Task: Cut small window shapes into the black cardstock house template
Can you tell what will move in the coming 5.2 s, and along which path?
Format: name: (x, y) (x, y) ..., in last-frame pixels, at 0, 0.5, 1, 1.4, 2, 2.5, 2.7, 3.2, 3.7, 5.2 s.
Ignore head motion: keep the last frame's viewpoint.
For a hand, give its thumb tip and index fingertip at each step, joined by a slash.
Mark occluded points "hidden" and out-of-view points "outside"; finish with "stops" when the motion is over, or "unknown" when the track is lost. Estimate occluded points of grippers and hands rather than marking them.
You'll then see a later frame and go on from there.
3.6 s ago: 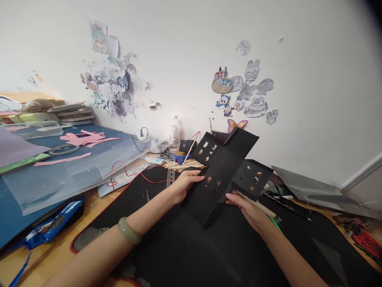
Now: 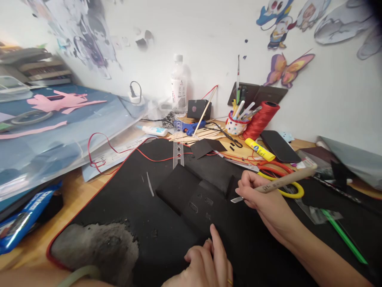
black cardstock house template: (214, 231) (214, 231) (214, 231) (214, 234) (214, 235) (220, 235) (220, 235) (220, 234) (220, 235) (220, 213)
beige craft knife: (276, 184) (259, 186) (253, 187) (251, 188) (245, 188) (249, 188) stops
right hand: (235, 187)/(251, 193) (227, 183)/(234, 199) (222, 195)/(232, 196) (219, 193)/(231, 199) (217, 193)/(229, 199) (221, 195)/(231, 200) (222, 196)/(232, 200) (223, 196)/(234, 200) (224, 196)/(235, 199) (221, 198)/(234, 201)

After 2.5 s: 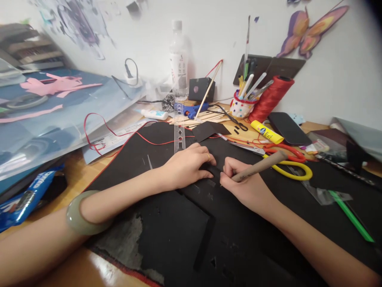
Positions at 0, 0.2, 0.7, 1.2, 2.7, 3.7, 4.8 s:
black cardstock house template: (222, 214) (222, 214) (222, 213) (223, 213) (223, 193) (223, 186) (215, 181)
beige craft knife: (255, 168) (256, 169) (257, 169) (259, 170) (257, 168) (264, 171) (253, 164)
left hand: (212, 174)/(215, 165) (212, 174)/(214, 165) (212, 174)/(214, 165) (212, 175)/(214, 165) (215, 189)/(214, 175) (214, 185)/(215, 189) (207, 201)/(225, 201)

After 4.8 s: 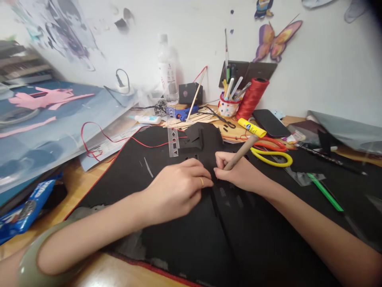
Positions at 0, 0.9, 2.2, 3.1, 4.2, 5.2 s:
black cardstock house template: (208, 174) (210, 166) (205, 164) (210, 164) (205, 173) (204, 171)
beige craft knife: (239, 155) (246, 161) (244, 162) (254, 162) (243, 156) (256, 162)
left hand: (201, 191)/(218, 190) (206, 189)/(214, 185) (219, 195)/(220, 190) (218, 194)/(220, 188) (220, 191)/(216, 195) (206, 188)/(216, 185)
right hand: (218, 172)/(227, 171) (222, 172)/(230, 170) (221, 170)/(230, 172) (226, 171)/(234, 172) (223, 171)/(231, 171) (227, 171)/(235, 172)

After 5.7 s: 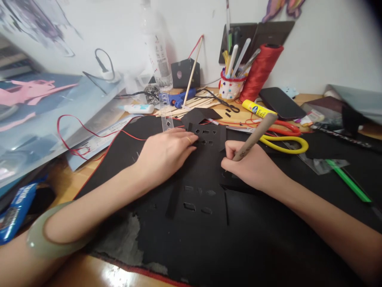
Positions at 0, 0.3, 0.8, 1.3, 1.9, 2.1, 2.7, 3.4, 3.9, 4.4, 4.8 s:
black cardstock house template: (203, 167) (201, 169) (205, 194) (206, 193) (206, 192) (206, 193) (206, 194) (222, 217) (224, 212) (221, 210) (221, 210)
beige craft knife: (251, 143) (253, 143) (250, 144) (254, 146) (266, 146) (268, 145) (267, 145) (287, 147) (294, 149) (269, 152) (272, 151)
left hand: (195, 150)/(199, 143) (189, 148)/(184, 147) (193, 177)/(189, 180) (212, 173)/(223, 174) (210, 175)/(222, 174) (209, 175)/(222, 174) (209, 175)/(221, 175) (200, 173)/(191, 172) (217, 186)/(223, 181) stops
right hand: (226, 163)/(237, 162) (228, 164)/(239, 163) (227, 164)/(239, 162) (227, 163)/(237, 162) (231, 163)/(241, 162) (232, 162)/(242, 162) (231, 162)/(242, 162) (232, 159)/(244, 160) (231, 157)/(247, 161) (228, 164)/(240, 165) (226, 165)/(239, 166)

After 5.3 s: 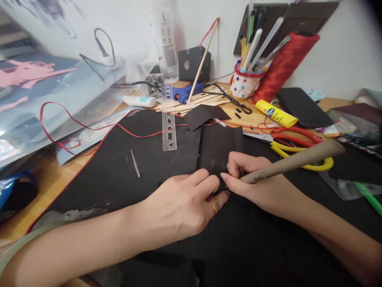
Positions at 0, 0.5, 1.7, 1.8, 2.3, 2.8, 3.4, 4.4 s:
black cardstock house template: (221, 234) (220, 235) (223, 236) (223, 234) (223, 234) (223, 233) (213, 223) (220, 203)
beige craft knife: (284, 166) (285, 165) (280, 160) (283, 158) (274, 163) (274, 161) (282, 159) (275, 161)
small black paper lantern on a wooden stick: (195, 65) (195, 65) (195, 65) (195, 65) (195, 65) (195, 65) (195, 65) outside
left hand: (218, 200)/(223, 193) (224, 201)/(216, 198) (222, 200)/(219, 191) (226, 201)/(218, 188) (224, 201)/(217, 188) (224, 198)/(217, 186) (220, 167)/(216, 163) outside
right hand: (226, 177)/(242, 180) (233, 176)/(246, 178) (236, 175)/(251, 178) (236, 175)/(252, 178) (236, 178)/(251, 181) (234, 177)/(250, 181) (236, 165)/(256, 173) (236, 169)/(253, 175)

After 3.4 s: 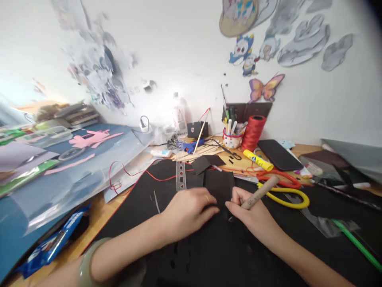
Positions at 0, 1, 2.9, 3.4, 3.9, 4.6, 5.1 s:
black cardstock house template: (214, 251) (218, 234) (218, 234) (223, 264) stops
beige craft knife: (255, 197) (251, 198) (251, 199) (246, 198) (249, 195) (248, 200) (247, 199)
small black paper lantern on a wooden stick: (198, 130) (189, 100) (111, 133) stops
left hand: (215, 203)/(214, 201) (163, 113)/(161, 112) unknown
right hand: (227, 202)/(241, 208) (227, 205)/(239, 209) (226, 206)/(239, 210) (226, 209)/(237, 213) (226, 206)/(237, 211) (226, 210)/(236, 213) (228, 211)/(237, 213)

